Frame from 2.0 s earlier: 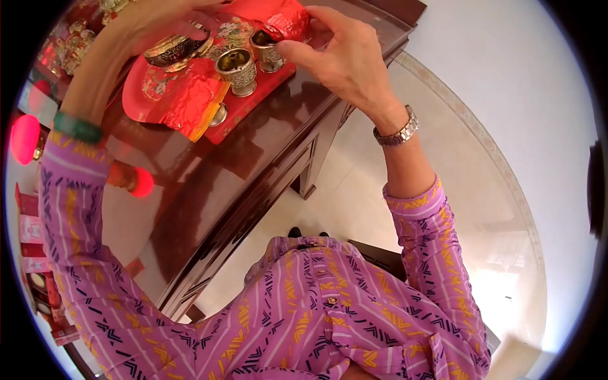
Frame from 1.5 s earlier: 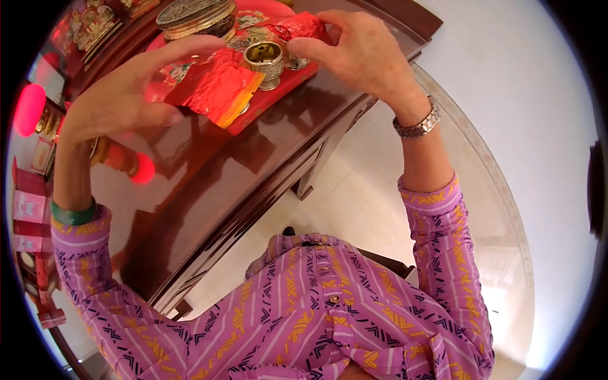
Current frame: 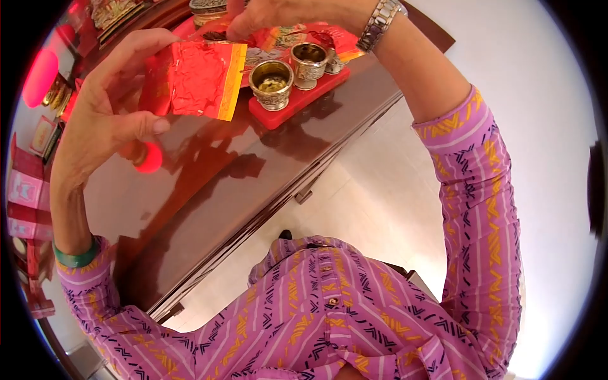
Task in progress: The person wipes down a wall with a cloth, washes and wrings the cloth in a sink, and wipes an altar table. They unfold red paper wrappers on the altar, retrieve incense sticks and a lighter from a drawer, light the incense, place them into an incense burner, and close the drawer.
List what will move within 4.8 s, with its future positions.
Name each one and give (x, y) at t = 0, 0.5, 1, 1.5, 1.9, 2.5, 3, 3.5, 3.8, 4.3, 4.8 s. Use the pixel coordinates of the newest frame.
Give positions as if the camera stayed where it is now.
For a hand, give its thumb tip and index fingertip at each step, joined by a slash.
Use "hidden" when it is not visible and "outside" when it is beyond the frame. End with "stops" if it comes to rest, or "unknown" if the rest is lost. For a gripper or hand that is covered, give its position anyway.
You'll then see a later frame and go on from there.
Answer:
red paper packet with yellow edge: (195, 80) (218, 78) (236, 83) (240, 89) (243, 81) (265, 66) (288, 61) (291, 32) (266, 69) (274, 80) (275, 84)
red paper packet with yellow edge: (266, 38) (305, 33) (314, 46) (305, 50) (325, 52) stops
red paper packet with yellow edge: (337, 41) (337, 41) (337, 41) (337, 41) (337, 41) hidden hidden hidden hidden (360, 41) (366, 39)
left hand: (161, 126)/(175, 46) (187, 127)/(204, 38) (198, 129)/(228, 39) (210, 135)/(237, 43) (204, 125)/(235, 33) (230, 118)/(261, 24) (207, 64)/(243, 26) (221, 33)/outside (207, 54)/(236, 32) (223, 80)/(253, 54) (222, 80)/(277, 47)
right hand: (236, 27)/(256, 12) (287, 15)/(335, 6) (290, 33)/(339, 15) (302, 22)/(338, 23) outside (304, 119)/(317, 48) (321, 104)/(323, 62) (313, 63)/(317, 44) (332, 55)/(345, 41) (392, 67)/(386, 43) (384, 121)/(378, 113)

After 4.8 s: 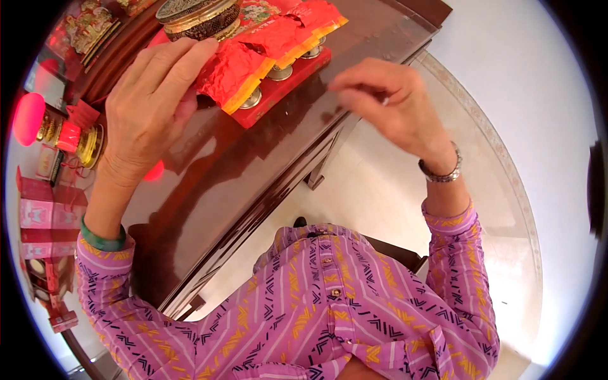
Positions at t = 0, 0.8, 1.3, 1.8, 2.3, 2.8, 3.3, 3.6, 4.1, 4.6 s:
red paper packet with yellow edge: (231, 74) (246, 52) (246, 52) (246, 52) (246, 52) hidden hidden hidden hidden hidden
wooden drawer: hidden hidden hidden hidden (281, 180) (271, 197) (282, 202) (311, 217) stops
left hand: (176, 82)/(212, 40) (199, 90)/(218, 47) (291, 216)/(288, 206) (267, 206)/(280, 203) (276, 198)/(276, 188) (278, 210)/(268, 201) (289, 243)/(288, 221) (339, 286)/(337, 262) (349, 305)/(340, 308) (295, 304)/(290, 301)
right hand: (350, 90)/(344, 82) (398, 87)/(398, 96) (410, 99)/(405, 95) (391, 18)/(381, 16) (391, 36)/(378, 34) (384, 64)/(378, 65) (385, 59)/(380, 58) (381, 58)/(375, 57) (374, 205)/(371, 205) (371, 211)/(367, 208)

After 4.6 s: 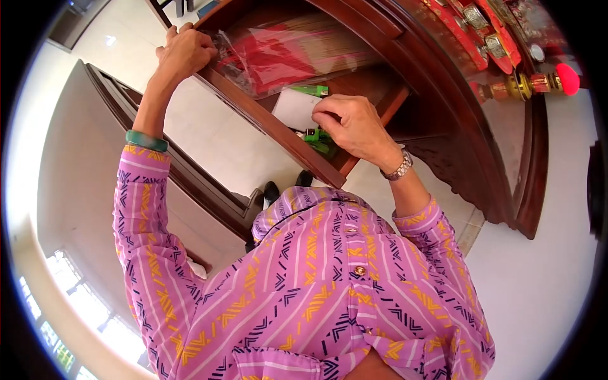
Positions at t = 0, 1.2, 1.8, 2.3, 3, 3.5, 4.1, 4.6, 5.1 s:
bunch of thin incense sticks: hidden hidden hidden hidden hidden hidden (267, 42) (262, 48) (245, 51)
left hand: (202, 51)/(206, 49) (213, 59)/(221, 55) (213, 61)/(220, 58) (216, 49)/(220, 44) (223, 56)/(221, 45) (219, 55)/(222, 46) (204, 55)/(211, 51) (188, 62)/(190, 61) (167, 73)/(164, 76)

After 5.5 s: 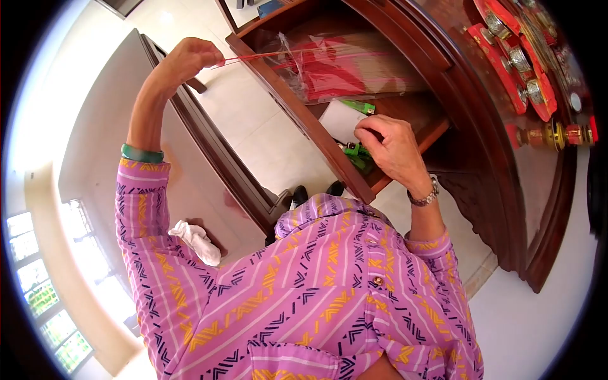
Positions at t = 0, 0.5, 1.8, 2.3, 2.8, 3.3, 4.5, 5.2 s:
bunch of thin incense sticks: (290, 52) (281, 53) (304, 52) (172, 86) (205, 72) (251, 56) outside (241, 81)
green lighter: (354, 149) (354, 149) (354, 149) (354, 149) (354, 149) (360, 158) (390, 135) (321, 118)
left hand: (226, 57)/(223, 64) (207, 40)/(212, 59) (226, 48)/(230, 49) (81, 162)/(81, 165) (179, 123)/(186, 122) (263, 98)/(272, 101) (350, 46)/(353, 49) (274, 123)/(284, 124)
right hand: (361, 132)/(362, 132) (362, 135)/(363, 131) (363, 135)/(365, 134) (324, 80)/(319, 51) (312, 76)/(308, 57) (369, 160)/(379, 151) (383, 143)/(394, 137) (316, 124)/(317, 109)

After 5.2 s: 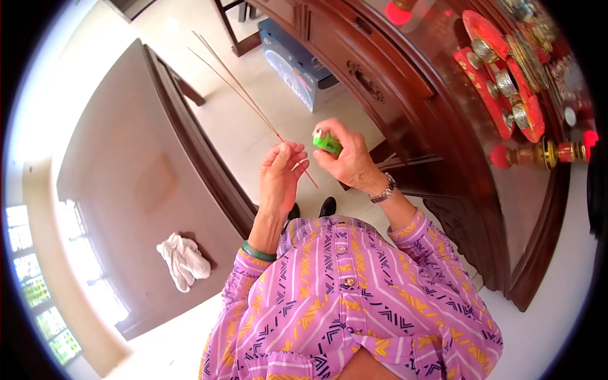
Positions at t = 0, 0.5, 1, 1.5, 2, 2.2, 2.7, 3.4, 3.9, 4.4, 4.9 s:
bunch of thin incense sticks: (252, 103) (298, 117) (368, 104) (441, 94) (419, 33) outside outside (504, 18) (558, 69) (578, 112) (575, 123)
green lighter: (327, 143) (344, 165) (456, 140) (568, 146) (581, 167) (584, 173) (544, 192) (542, 200) (560, 235) (556, 246) (553, 245)
left hand: (282, 146)/(290, 147) (304, 133)/(318, 134) (361, 138)/(372, 145) (357, 103)/(362, 71) (394, 89)/(390, 86) outside outside (512, 28)/(513, 31) (561, 89)/(558, 92) (579, 136)/(575, 135) (576, 145)/(573, 139)
right hand: (321, 148)/(323, 135) (332, 157)/(327, 145) (402, 118)/(405, 115) (555, 51)/(543, 48) unknown

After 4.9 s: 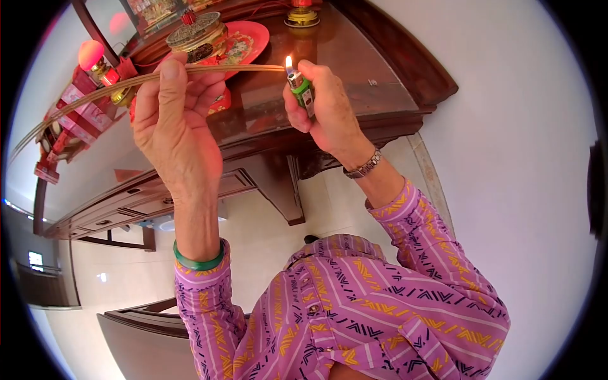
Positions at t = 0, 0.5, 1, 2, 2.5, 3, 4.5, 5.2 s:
wooden drawer: (226, 182) (226, 182) (226, 182) (226, 182) (226, 182) (226, 182) (226, 182) (175, 197)
bunch of thin incense sticks: (143, 78) (155, 84) (156, 87) (154, 91) (153, 93) (150, 102) (108, 199) (128, 288)
green lighter: (301, 90) (298, 104) (295, 107) (291, 111) (290, 113) (290, 113) (237, 184) (199, 198)
left hand: (165, 71)/(178, 57) (171, 75)/(185, 69) (172, 80)/(186, 74) (166, 85)/(178, 75) (166, 86)/(176, 77) (162, 96)/(173, 85) (106, 201)/(110, 188) (129, 280)/(130, 269)
right hand: (305, 61)/(298, 100) (300, 73)/(296, 106) (296, 79)/(289, 110) (291, 84)/(286, 115) (289, 85)/(284, 117) (288, 85)/(285, 116) (234, 196)/(235, 195) (191, 196)/(193, 187)

